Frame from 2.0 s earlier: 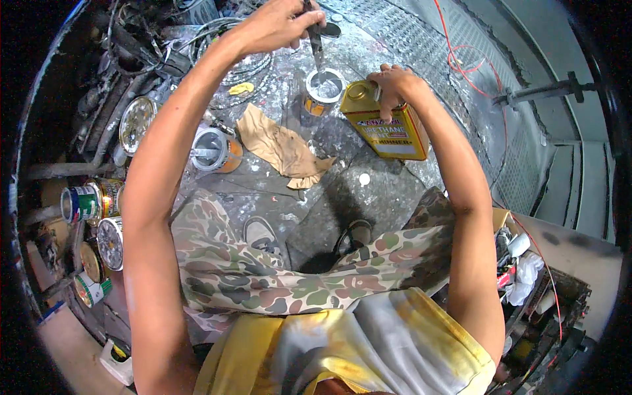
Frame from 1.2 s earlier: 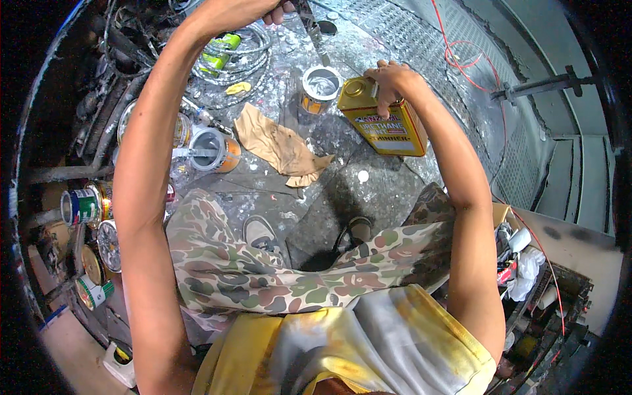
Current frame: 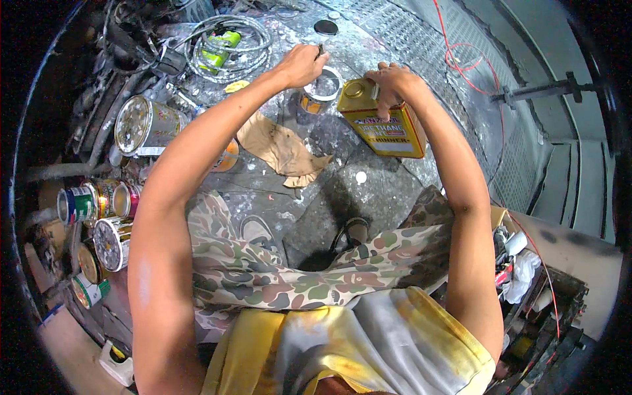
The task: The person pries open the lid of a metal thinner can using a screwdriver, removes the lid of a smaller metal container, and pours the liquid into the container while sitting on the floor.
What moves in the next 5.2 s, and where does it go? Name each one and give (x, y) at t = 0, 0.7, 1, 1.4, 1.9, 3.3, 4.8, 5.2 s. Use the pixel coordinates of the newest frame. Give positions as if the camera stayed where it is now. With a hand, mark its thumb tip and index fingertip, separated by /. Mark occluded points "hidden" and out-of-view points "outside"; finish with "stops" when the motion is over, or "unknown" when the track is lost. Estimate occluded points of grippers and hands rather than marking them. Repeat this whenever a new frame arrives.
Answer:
yellow rectangular thinner can: (382, 120) (382, 120) (382, 120) (382, 120) (380, 121) (344, 32) (312, 26) (312, 26)
dark-handled metal stirring blade: (320, 58) (321, 58) (321, 58) (321, 58) (319, 60) hidden (312, 60) (303, 30)
left hand: (328, 56)/(321, 58) (330, 56)/(319, 61) (329, 57)/(320, 59) (328, 57)/(320, 61) (325, 57)/(317, 59) (343, 65)/(337, 66) (317, 46)/(314, 47) (291, 7)/(298, 15)
right hand: (390, 117)/(368, 78) (390, 117)/(368, 77) (390, 116)/(369, 79) (389, 116)/(367, 78) (389, 117)/(365, 78) (371, 37)/outside (385, 61)/(402, 49) (401, 91)/(411, 75)

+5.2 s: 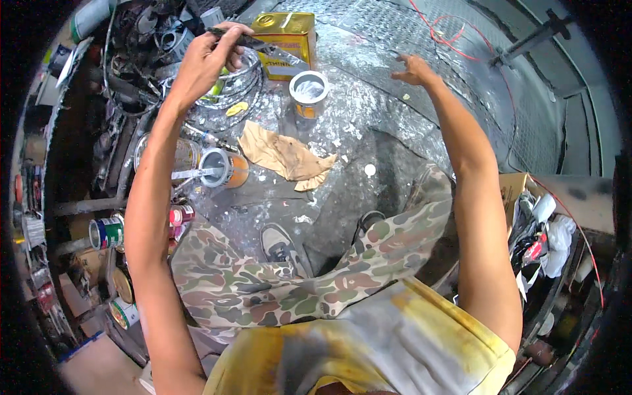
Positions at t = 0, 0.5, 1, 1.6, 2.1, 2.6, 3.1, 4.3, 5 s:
dark-handled metal stirring blade: (258, 45) (254, 38) (295, 73) (299, 68) (300, 70) (299, 69) (302, 71) (299, 69) (291, 56)
left hand: (239, 31)/(251, 35) (212, 20)/(230, 23) (301, 58)/(292, 60) (305, 57)/(301, 62) (307, 61)/(302, 66) (307, 58)/(303, 61) (307, 58)/(303, 65) (306, 59)/(300, 64) (285, 37)/(287, 45)
right hand: (391, 78)/(397, 60) (387, 77)/(394, 61) (392, 86)/(397, 72) (398, 95)/(402, 84) (394, 98)/(399, 88) (397, 97)/(399, 88) (397, 97)/(399, 87) (396, 99)/(398, 87) (391, 96)/(393, 87)

